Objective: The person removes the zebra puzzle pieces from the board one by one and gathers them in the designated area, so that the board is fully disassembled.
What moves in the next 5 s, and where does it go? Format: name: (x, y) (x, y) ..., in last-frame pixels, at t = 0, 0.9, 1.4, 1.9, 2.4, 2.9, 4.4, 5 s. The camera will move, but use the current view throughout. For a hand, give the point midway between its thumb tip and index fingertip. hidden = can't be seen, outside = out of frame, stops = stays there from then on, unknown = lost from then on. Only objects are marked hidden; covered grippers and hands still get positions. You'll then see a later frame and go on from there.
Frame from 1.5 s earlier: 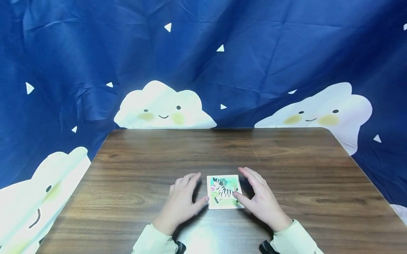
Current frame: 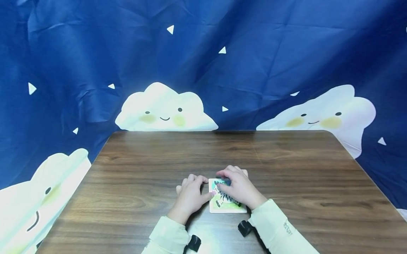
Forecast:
teal corner puzzle piece with zebra head: (216, 184) (216, 184) (216, 184) (215, 184) (216, 183) (225, 181) (258, 170) (261, 170)
right hand: (221, 180) (222, 183) (223, 182) (224, 181) (224, 179) (232, 177) (264, 167) (267, 166)

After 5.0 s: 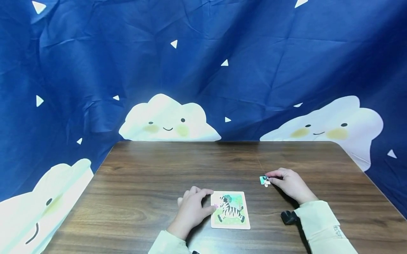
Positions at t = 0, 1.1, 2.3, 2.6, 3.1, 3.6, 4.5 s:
right hand: (271, 177) (247, 183) (227, 199) (227, 199) (226, 200) (229, 198) (233, 199)

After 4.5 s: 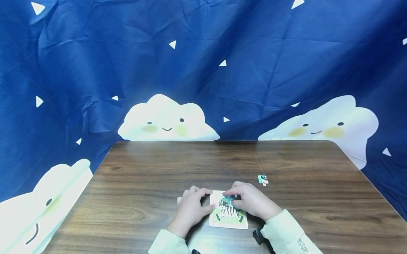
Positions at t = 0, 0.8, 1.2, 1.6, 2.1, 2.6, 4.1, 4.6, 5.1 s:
teal edge puzzle piece with zebra mane: (227, 200) (228, 197) (232, 195) (239, 189) (252, 182) (266, 181) (296, 181) (295, 180) (292, 178)
right hand: (232, 198) (237, 194) (242, 190) (249, 186) (262, 180) (275, 179) (305, 176) (302, 179) (299, 178)

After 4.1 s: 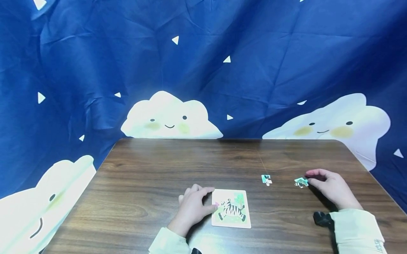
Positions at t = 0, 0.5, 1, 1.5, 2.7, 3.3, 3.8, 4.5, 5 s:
right hand: (310, 176) (307, 180) (305, 179) (303, 177) (275, 178) (249, 192) (240, 203) (240, 203) (243, 198)

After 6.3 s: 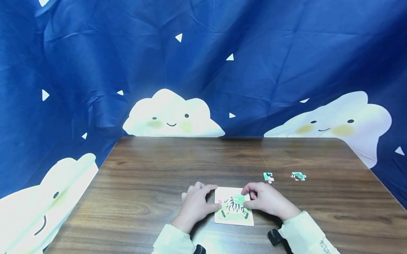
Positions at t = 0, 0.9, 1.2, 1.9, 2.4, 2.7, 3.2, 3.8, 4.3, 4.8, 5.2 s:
light green corner puzzle piece: (239, 199) (258, 187) (277, 181) (306, 177) (315, 176) (320, 176) (324, 176) stops
right hand: (247, 200) (265, 186) (283, 179) (311, 176) (322, 175) (327, 175) (331, 175) (331, 173) (317, 169) (293, 170) (273, 178)

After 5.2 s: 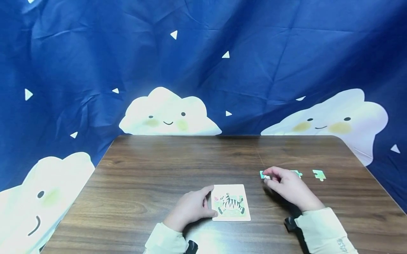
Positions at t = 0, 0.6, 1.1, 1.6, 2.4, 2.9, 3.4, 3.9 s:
puzzle piece with pink zebra muzzle: (219, 201) (219, 201) (219, 201) (219, 201) (219, 201) (219, 201) (219, 200) (229, 198)
right hand: (268, 176) (245, 188) (234, 197) (228, 201) (228, 201) (229, 201) (230, 200) (235, 197)

